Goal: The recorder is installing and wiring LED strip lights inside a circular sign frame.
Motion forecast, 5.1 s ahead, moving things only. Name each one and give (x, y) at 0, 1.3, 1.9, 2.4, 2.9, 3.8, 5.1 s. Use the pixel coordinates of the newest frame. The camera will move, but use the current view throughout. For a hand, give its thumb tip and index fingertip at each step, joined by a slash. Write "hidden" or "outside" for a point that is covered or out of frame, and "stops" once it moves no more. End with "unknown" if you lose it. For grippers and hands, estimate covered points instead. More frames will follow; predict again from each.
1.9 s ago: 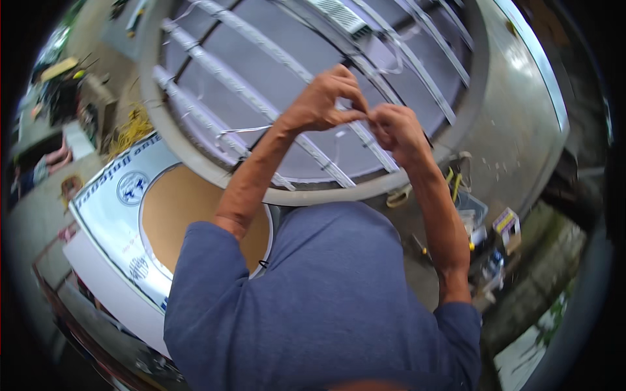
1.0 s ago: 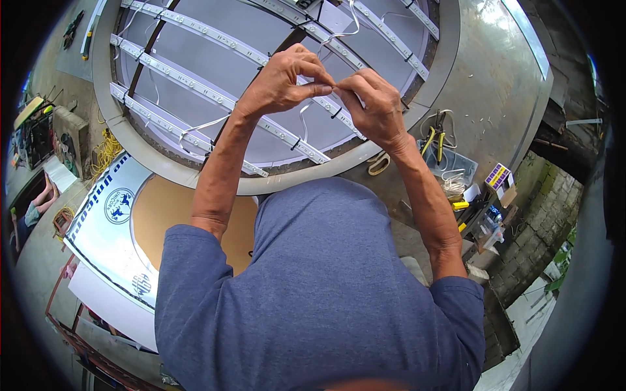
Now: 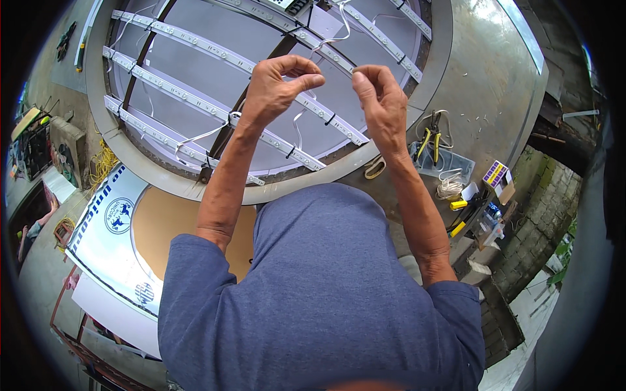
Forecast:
short thin white wire: (324, 78) (329, 89) (328, 92) (333, 85) (331, 88) (333, 82) (332, 81)
left hand: (322, 81)/(317, 77) (325, 94)/(320, 87) (324, 96)/(324, 90) (323, 89)/(323, 83) (325, 93)/(324, 86) (327, 89)/(325, 81) (326, 88)/(324, 80)
right hand: (348, 83)/(346, 82) (335, 103)/(341, 85) (330, 96)/(336, 94) (338, 91)/(339, 85) (334, 93)/(337, 90) (337, 95)/(341, 84) (342, 85)/(335, 78)

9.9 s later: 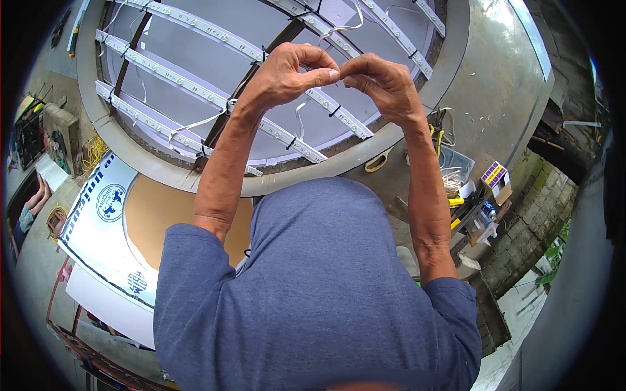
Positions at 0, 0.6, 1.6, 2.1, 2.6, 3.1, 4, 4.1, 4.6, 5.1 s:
short thin white wire: (339, 75) (343, 67) (397, 5) outside outside outside (377, 1) (377, 1) (378, 3) outside
left hand: (338, 79)/(333, 75) (339, 72)/(337, 68) (343, 9)/outside outside outside outside outside outside/(372, 0) (374, 1)/(371, 1) outside
right hand: (345, 81)/(343, 72) (354, 71)/(352, 64) (412, 15)/(414, 4) outside outside outside/(380, 5) (384, 6)/outside (382, 6)/outside (382, 5)/(385, 2) outside

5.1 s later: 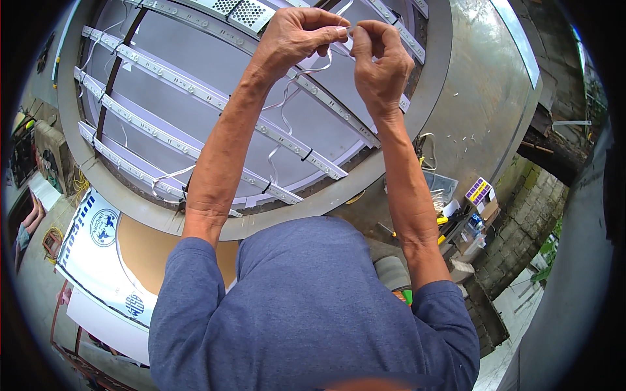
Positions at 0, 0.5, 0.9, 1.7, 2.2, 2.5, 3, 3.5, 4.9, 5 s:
right hand: (361, 31)/(366, 30) (359, 37)/(361, 30) (359, 37)/(360, 33) (365, 31)/(357, 28) (358, 36)/(350, 32) (358, 38)/(351, 34) (357, 34)/(354, 29) (368, 27)/(360, 23) (358, 35)/(358, 27) (359, 36)/(358, 28)

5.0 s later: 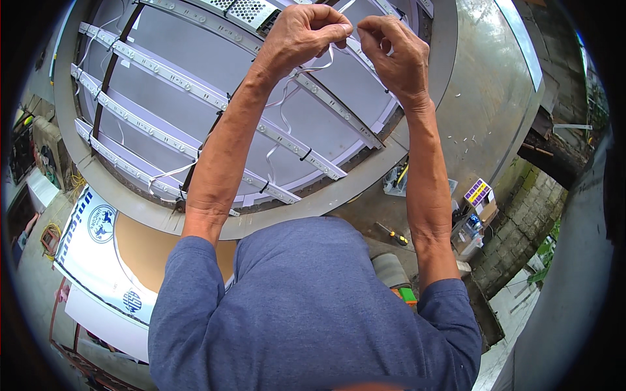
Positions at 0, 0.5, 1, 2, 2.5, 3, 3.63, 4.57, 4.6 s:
short thin white wire: (354, 29) (356, 30) (354, 29) (355, 34) (353, 38) (352, 36) (351, 37) (285, 17) (289, 18)
left hand: (349, 30)/(348, 31) (350, 32)/(351, 29) (349, 31)/(348, 30) (351, 34)/(350, 33) (349, 35)/(349, 31) (348, 34)/(349, 32) (348, 38)/(349, 32) (282, 12)/(277, 7) (283, 12)/(277, 7)
right hand: (361, 33)/(361, 26) (361, 32)/(363, 27) (373, 30)/(365, 23) (357, 40)/(357, 31) (367, 32)/(362, 25) (361, 33)/(356, 25) (357, 35)/(357, 30) (401, 29)/(400, 25) (406, 27)/(404, 23)

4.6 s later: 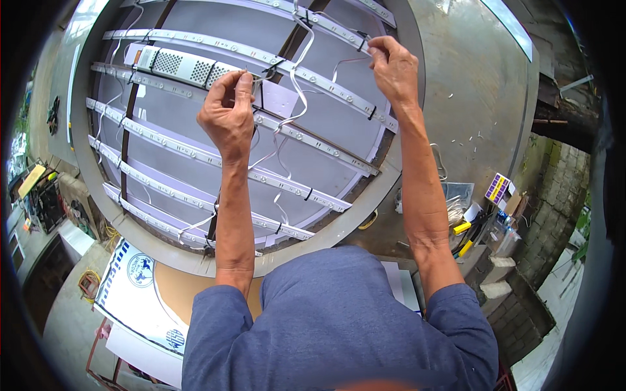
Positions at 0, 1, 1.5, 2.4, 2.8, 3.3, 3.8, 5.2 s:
short thin white wire: (257, 78) (260, 84) (257, 85) (281, 81) (292, 96) (261, 125) (251, 169) (283, 104)
black and yellow screwdriver: (417, 250) (417, 250) (417, 250) (417, 250) (417, 250) (417, 250) (417, 250) (244, 57)
left hand: (250, 75)/(245, 71) (250, 80)/(247, 74) (250, 80)/(245, 76) (276, 83)/(274, 80) (292, 100)/(292, 96) (259, 132)/(259, 120) (247, 163)/(263, 166) (286, 112)/(277, 106)
right hand: (372, 47)/(370, 42) (366, 40)/(364, 37) (366, 41)/(364, 42) (292, 90)/(285, 74) (307, 104)/(296, 85) (471, 193)/(471, 188) (441, 253)/(442, 251) (300, 7)/outside

